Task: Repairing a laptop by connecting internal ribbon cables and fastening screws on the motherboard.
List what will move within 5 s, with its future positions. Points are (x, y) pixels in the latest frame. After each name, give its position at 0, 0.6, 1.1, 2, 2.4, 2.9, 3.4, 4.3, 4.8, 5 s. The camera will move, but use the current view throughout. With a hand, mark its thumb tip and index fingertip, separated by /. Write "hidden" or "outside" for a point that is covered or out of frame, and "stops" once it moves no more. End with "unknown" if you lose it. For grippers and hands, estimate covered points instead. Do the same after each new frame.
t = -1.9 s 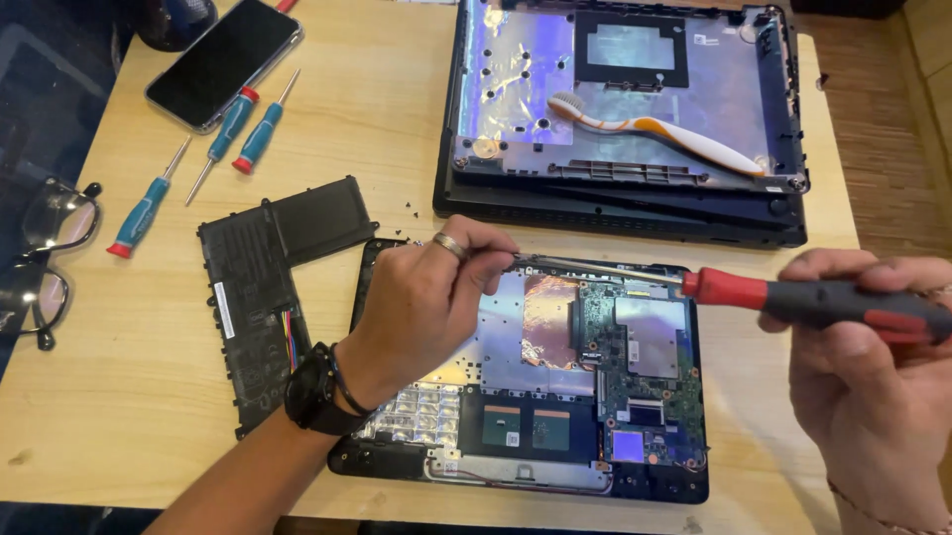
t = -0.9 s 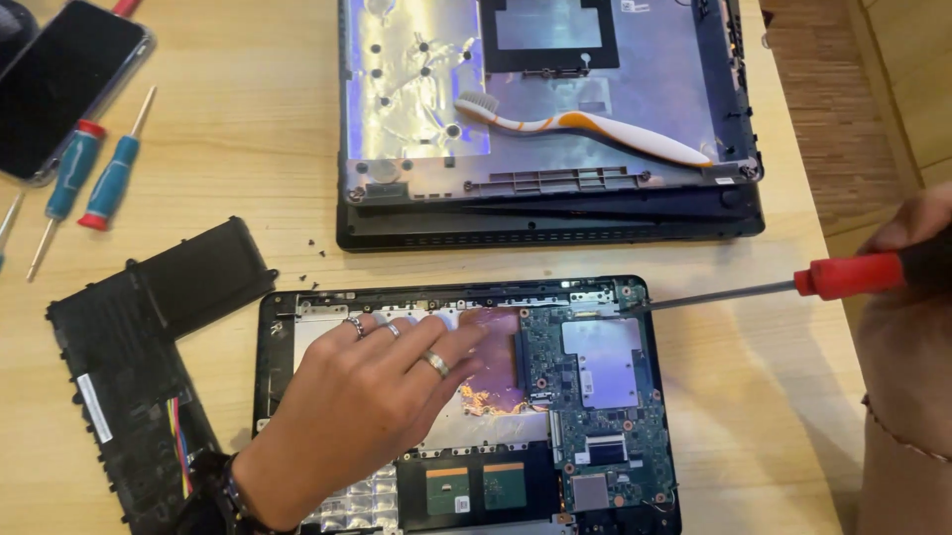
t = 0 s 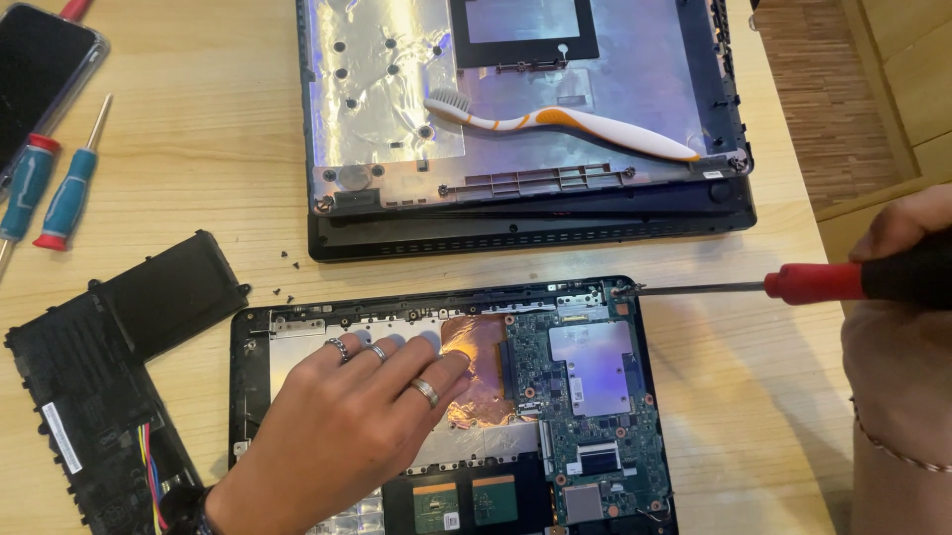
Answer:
large red and black screwdriver: (815, 282) (797, 294) (831, 294) (733, 326) (739, 345) (734, 369) (741, 337) (759, 262) (754, 204) (716, 236)
tiny black screw: (626, 291) (630, 298) (629, 327) (514, 429) (509, 421) (513, 399) (550, 364) (620, 297) hidden hidden
left hand: (462, 378)/(452, 367) (464, 381)/(454, 371) (467, 380)/(474, 344) (502, 441)/(498, 433) (498, 429)/(487, 419) (497, 422)/(473, 406) (491, 423)/(482, 350) (534, 390)/(526, 350) (709, 258)/(689, 272) (707, 256)/(681, 277)
right hand: (936, 239)/(879, 252) outside/(870, 273) (929, 221)/(889, 262) (869, 237)/(841, 239) (883, 303)/(785, 299) (766, 283)/(786, 334) unknown

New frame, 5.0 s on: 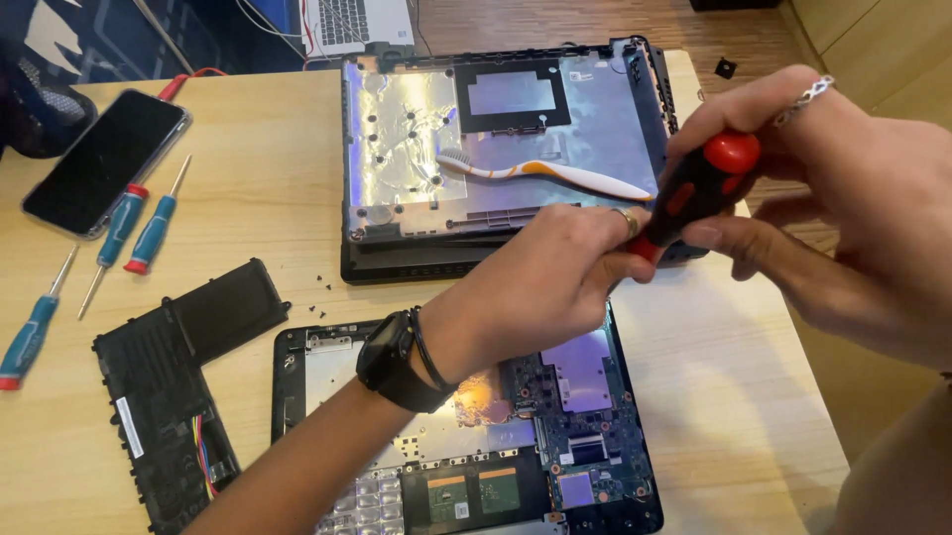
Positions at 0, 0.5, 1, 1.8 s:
left hand: (648, 259)/(632, 277) (641, 276)/(641, 269) (660, 262)/(672, 251) (647, 253)/(664, 239)
right hand: (684, 237)/(697, 133) (650, 223)/(719, 160) (679, 223)/(702, 155) (681, 200)/(706, 128)

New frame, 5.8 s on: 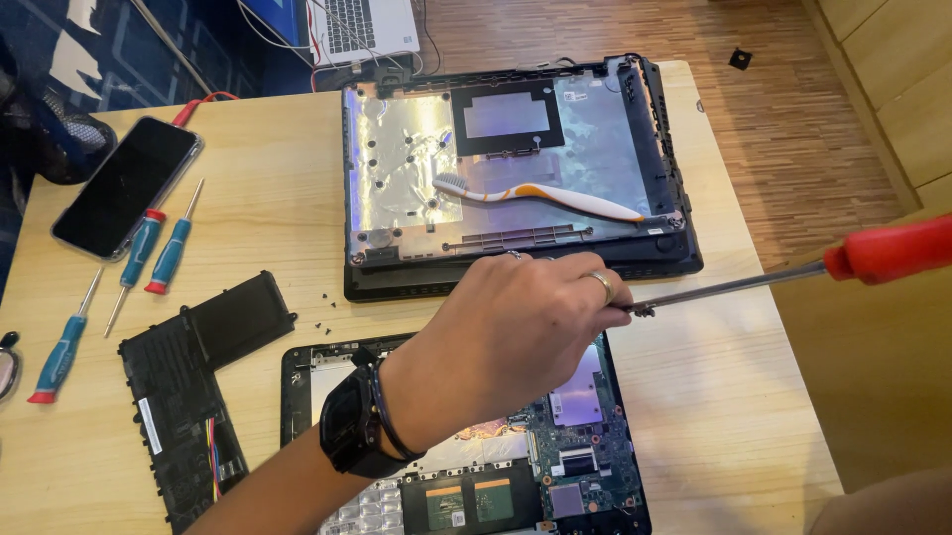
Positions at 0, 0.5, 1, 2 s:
large red and black screwdriver: hidden hidden (724, 256) (665, 255)
tiny black screw: (640, 309) (624, 308) (611, 325) (597, 315)
left hand: (622, 310)/(599, 312) (596, 312)/(587, 320) (565, 304)/(520, 294) (570, 315)/(528, 327)

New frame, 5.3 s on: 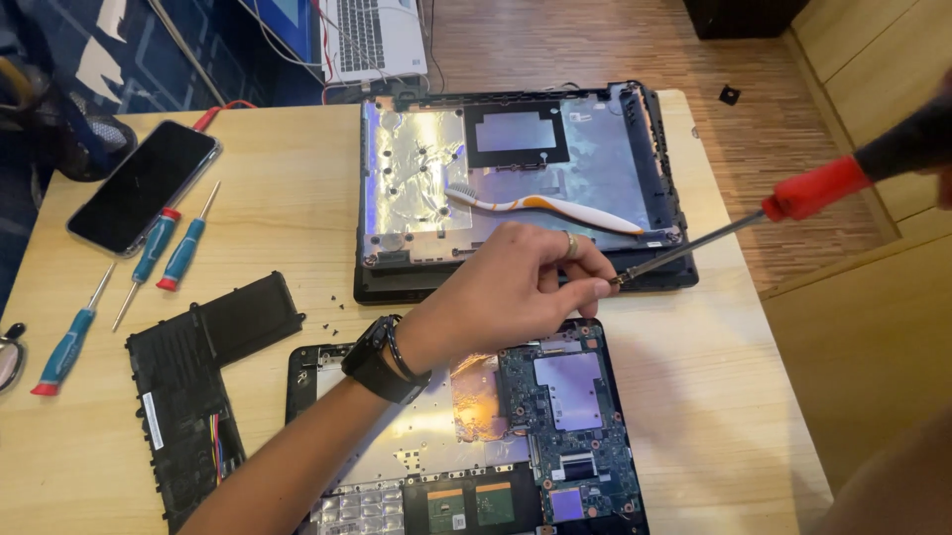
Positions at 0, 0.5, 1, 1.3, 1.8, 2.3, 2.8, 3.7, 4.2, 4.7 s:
large red and black screwdriver: hidden (791, 237) (733, 275) (710, 277) (697, 283) (688, 287) (686, 288) (681, 291) (675, 290) (670, 299)
tiny black screw: (617, 281) (632, 317) (616, 326) (618, 322) (615, 324) (614, 326) (612, 324) (611, 323) (611, 321) hidden
left hand: (610, 286)/(610, 297) (619, 317)/(621, 315) (595, 338)/(596, 337) (585, 349)/(583, 330) (581, 349)/(592, 320) (584, 349)/(592, 321) (583, 349)/(592, 319) (582, 348)/(590, 320) (600, 346)/(606, 308) (627, 320)/(631, 318)

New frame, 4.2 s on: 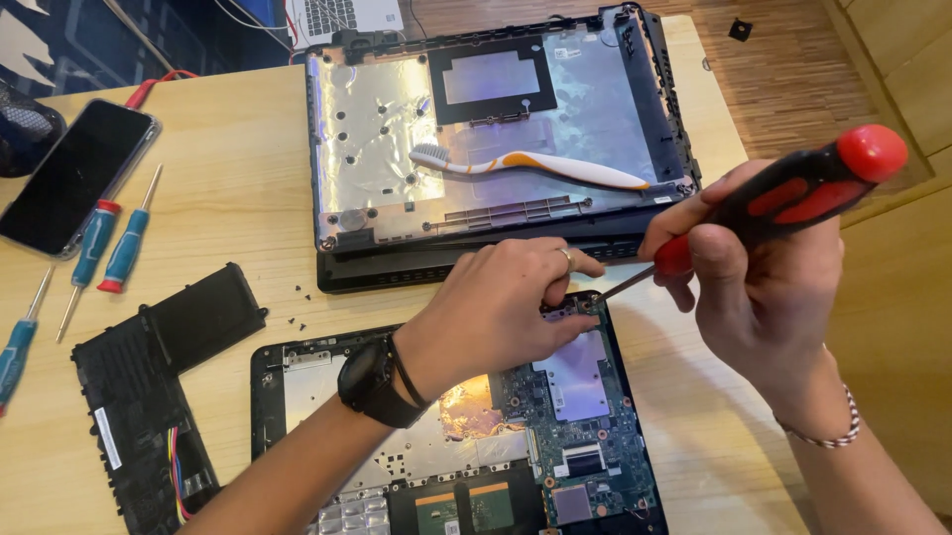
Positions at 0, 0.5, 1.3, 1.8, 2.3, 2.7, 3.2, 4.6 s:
large red and black screwdriver: (675, 256) (669, 266) (674, 269) (657, 278) (638, 262) (639, 273) (634, 276) (639, 259)
left hand: (591, 324)/(598, 279) (621, 293)/(626, 290) (610, 288)/(647, 280) (632, 312)/(644, 304) (577, 294)/(637, 296) (617, 294)/(642, 306) (616, 282)/(654, 296) (621, 290)/(635, 300)
right hand: (712, 231)/(719, 211) (737, 267)/(709, 183) (708, 264)/(800, 195) (672, 228)/(786, 214) (690, 289)/(692, 173) (658, 307)/(693, 188) (698, 306)/(678, 225) (728, 262)/(665, 223)

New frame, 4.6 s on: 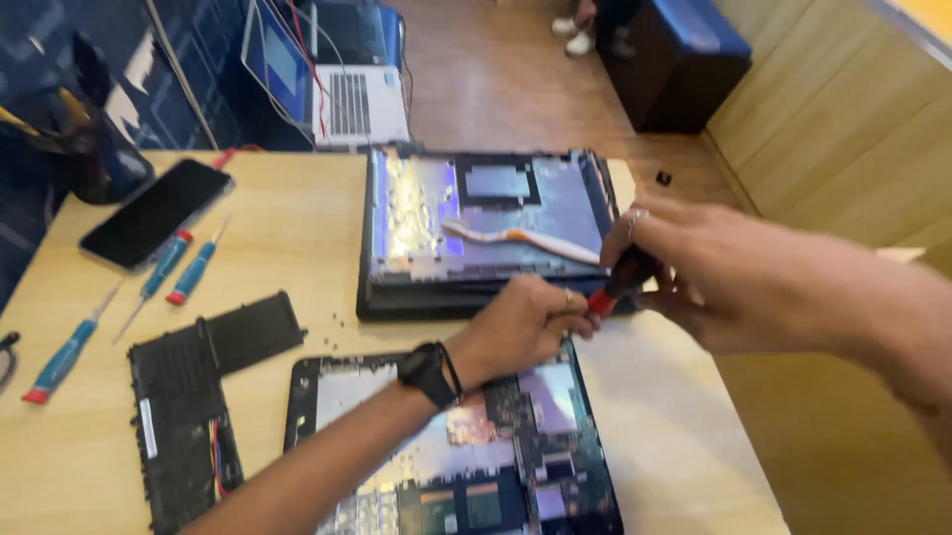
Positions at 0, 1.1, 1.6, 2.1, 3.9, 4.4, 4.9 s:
large red and black screwdriver: (602, 302) (601, 318) (605, 318) (601, 321) (591, 310) (596, 313) (589, 316)
right hand: (654, 298)/(618, 275) (598, 312)/(664, 288) (605, 311)/(649, 295) (645, 324)/(636, 309) unknown

